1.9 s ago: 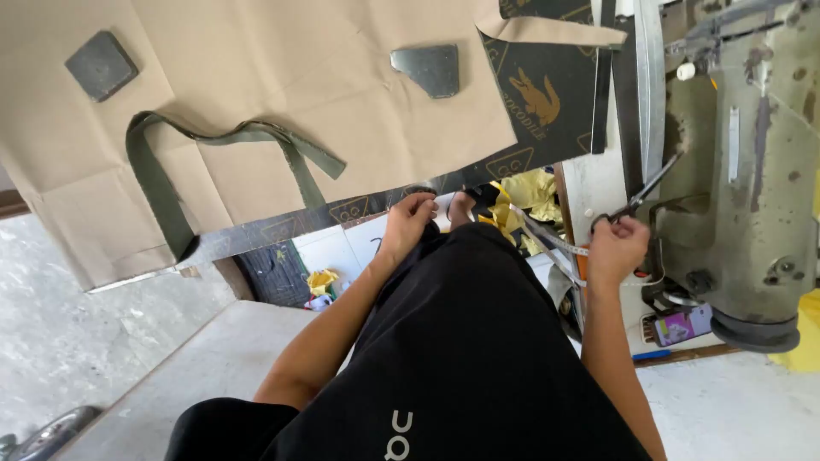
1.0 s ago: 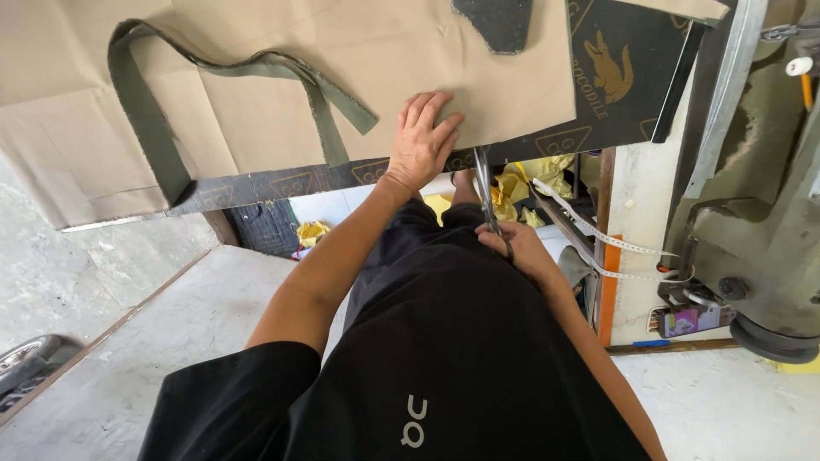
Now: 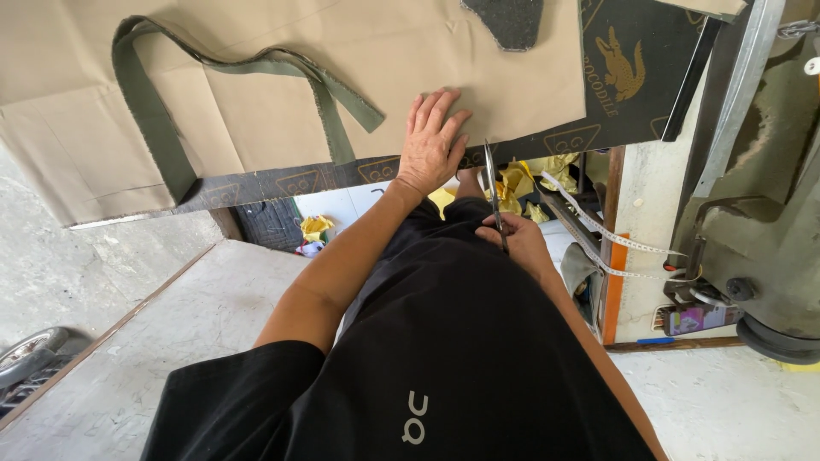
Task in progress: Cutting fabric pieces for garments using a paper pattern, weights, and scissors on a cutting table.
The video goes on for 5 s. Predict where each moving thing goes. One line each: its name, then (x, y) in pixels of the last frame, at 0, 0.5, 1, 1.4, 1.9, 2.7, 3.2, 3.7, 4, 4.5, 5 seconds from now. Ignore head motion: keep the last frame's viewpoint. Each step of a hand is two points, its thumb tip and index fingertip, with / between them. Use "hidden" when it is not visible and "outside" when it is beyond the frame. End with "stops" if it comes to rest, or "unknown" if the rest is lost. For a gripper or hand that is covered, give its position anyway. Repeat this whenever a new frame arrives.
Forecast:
metal tailor scissors: (493, 195) (493, 195) (491, 193) (493, 194) (509, 186) (295, 216) (184, 253) (97, 245) (96, 241) (101, 239) (81, 230)
large beige fabric sheet: (275, 87) (275, 87) (275, 87) (275, 87) (275, 87) (275, 87) (275, 87) (167, 114) (170, 120) (166, 120) (155, 117)
left hand: (469, 137)/(469, 113) (468, 138)/(469, 114) (466, 133)/(483, 109) (467, 134)/(487, 107) (370, 135)/(339, 99) (88, 201)/(61, 184) (70, 238)/(49, 225) (77, 227)/(101, 233) (64, 223)/(68, 239) stops
right hand: (476, 234)/(483, 224) (477, 232)/(484, 225) (474, 230)/(487, 235) (475, 230)/(490, 238) (495, 213)/(510, 241) (303, 252)/(316, 247) (181, 288)/(191, 282) (88, 282)/(103, 271) (79, 275)/(102, 262) (84, 273)/(112, 270) (62, 259)/(89, 255)

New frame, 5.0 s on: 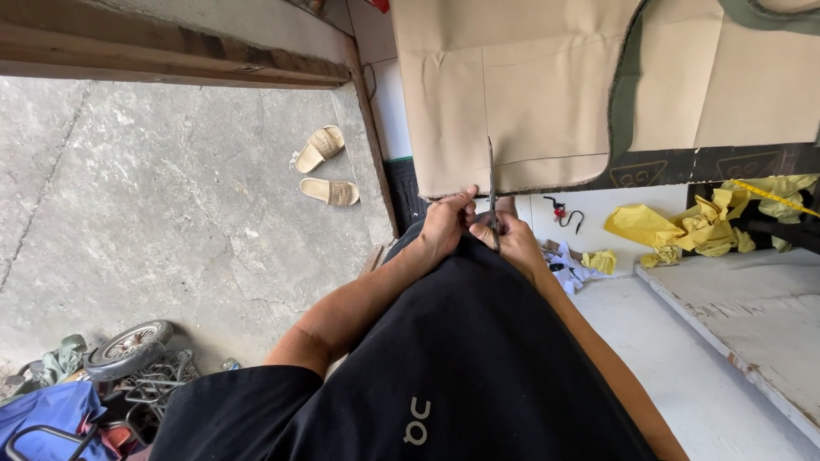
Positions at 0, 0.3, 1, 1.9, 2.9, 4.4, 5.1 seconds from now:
metal tailor scissors: (492, 195) (491, 193) (493, 160) (492, 135) (626, 243) outside outside
long olive green fabric strip: (624, 83) (624, 83) (624, 83) (624, 83) (771, 3) hidden hidden
large beige fabric sheet: (577, 77) (578, 71) (585, 65) (586, 49) (650, 26) outside outside
left hand: (477, 183)/(472, 207) (477, 182)/(474, 205) (475, 194)/(474, 208) (477, 188)/(478, 208) (479, 196)/(484, 198) outside outside
right hand: (469, 226)/(479, 226) (469, 222)/(479, 225) (463, 186)/(484, 205) (470, 163)/(487, 179) (612, 253)/(578, 264) outside outside

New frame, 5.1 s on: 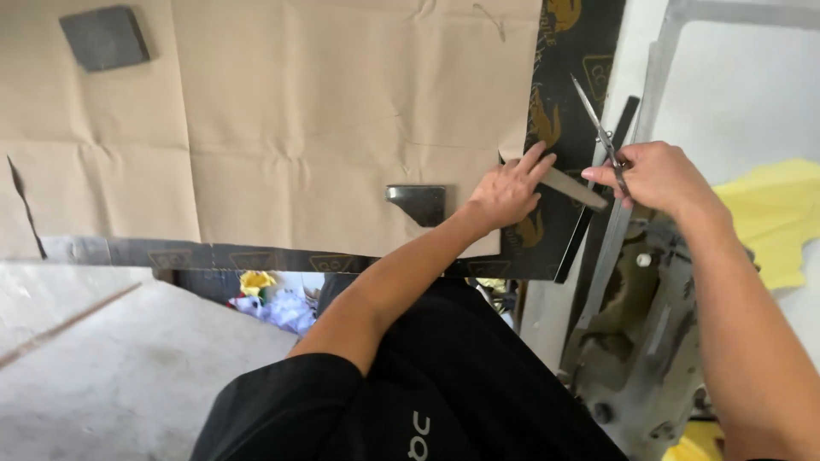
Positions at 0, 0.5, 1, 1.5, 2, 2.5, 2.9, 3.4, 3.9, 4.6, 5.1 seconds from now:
metal tailor scissors: (605, 138) (572, 165) (564, 152) (565, 151) (547, 154) (541, 152) (530, 155) (513, 153) (493, 151) (465, 152) (440, 154)
short beige fabric strip: (568, 187) (516, 246) (523, 243) (523, 245) (517, 241) (547, 235) (517, 254) stops
left hand: (537, 198)/(553, 155) (534, 212)/(521, 179) (529, 205)/(523, 180) (532, 204)/(521, 183) (522, 199)/(520, 191) (548, 248)/(533, 236) (492, 201)/(487, 178) (488, 202)/(485, 176) (404, 144)/(383, 115) (392, 154)/(376, 119) (384, 151)/(370, 116)
right hand: (583, 173)/(610, 193) (586, 195)/(584, 185) (588, 184)/(580, 168) (590, 184)/(594, 164) (569, 186)/(571, 168) (564, 185)/(566, 169) (551, 188)/(553, 172) (534, 186)/(536, 168) (507, 185)/(525, 166) (478, 186)/(493, 172) (449, 190)/(464, 177)

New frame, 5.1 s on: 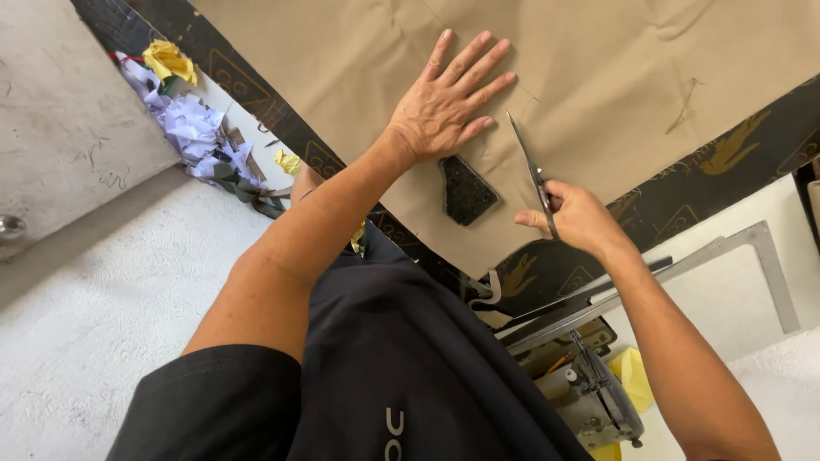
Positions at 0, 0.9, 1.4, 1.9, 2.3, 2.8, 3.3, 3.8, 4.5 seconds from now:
metal tailor scissors: (536, 175) (505, 160) (503, 144) (510, 131) (515, 128) (564, 120) (563, 114) (539, 101) (508, 70)
left hand: (499, 123)/(520, 72) (493, 113)/(518, 68) (491, 111)/(515, 66) (490, 112)/(513, 67) (493, 112)/(516, 66) (479, 107)/(486, 82) (459, 117)/(468, 90) (453, 96)/(454, 75) (421, 59)/outside
right hand: (514, 217)/(530, 213) (469, 181)/(474, 197) (467, 159)/(467, 174) (475, 144)/(474, 161) (483, 139)/(481, 156) (554, 167)/(565, 151) (564, 168)/(588, 148) (540, 154)/(562, 140) (501, 122)/(511, 113)

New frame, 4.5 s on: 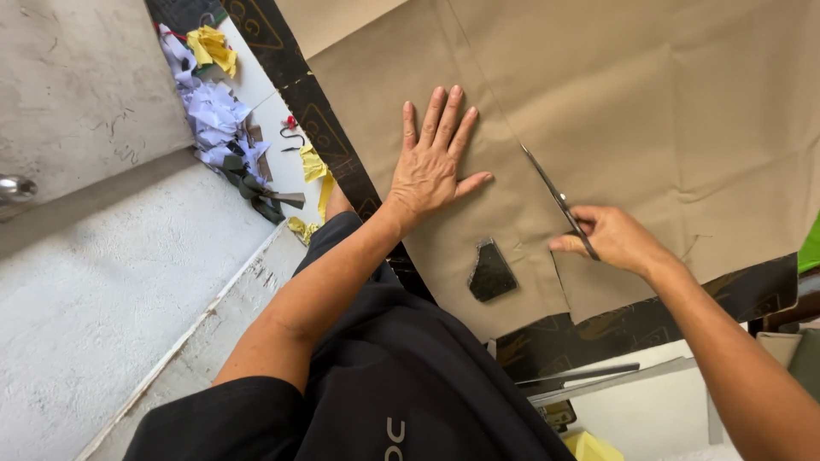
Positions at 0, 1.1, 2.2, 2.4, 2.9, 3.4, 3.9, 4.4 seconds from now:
metal tailor scissors: (561, 202) (520, 156) (495, 109) (490, 89) (468, 42) (456, 13) outside outside
left hand: (495, 175)/(476, 106) (491, 181)/(473, 108) (406, 12)/outside (404, 8)/outside (400, 1)/outside outside outside outside
right hand: (547, 245)/(553, 233) (499, 198)/(526, 199) (481, 156)/(500, 161) (475, 137)/(488, 137) (452, 100)/(496, 93) (439, 74)/(478, 69) (420, 42)/(453, 40) (409, 26)/(453, 20)

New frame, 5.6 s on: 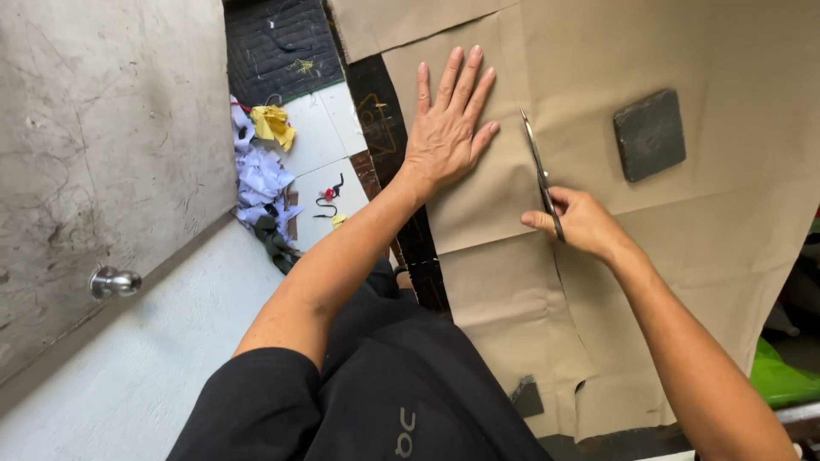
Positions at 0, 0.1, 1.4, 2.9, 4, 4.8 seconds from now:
metal tailor scissors: (542, 175) (541, 176) (524, 128) (502, 103) (517, 77) (528, 39)
left hand: (501, 124)/(495, 67) (500, 126)/(495, 69) (492, 121)/(487, 67) (481, 120)/(478, 68) (477, 72)/(464, 23) (475, 73)/(472, 34)
right hand: (521, 217)/(545, 221) (520, 216)/(547, 220) (501, 170)/(528, 179) (471, 134)/(495, 155) (502, 110)/(519, 130) (525, 94)/(543, 80)

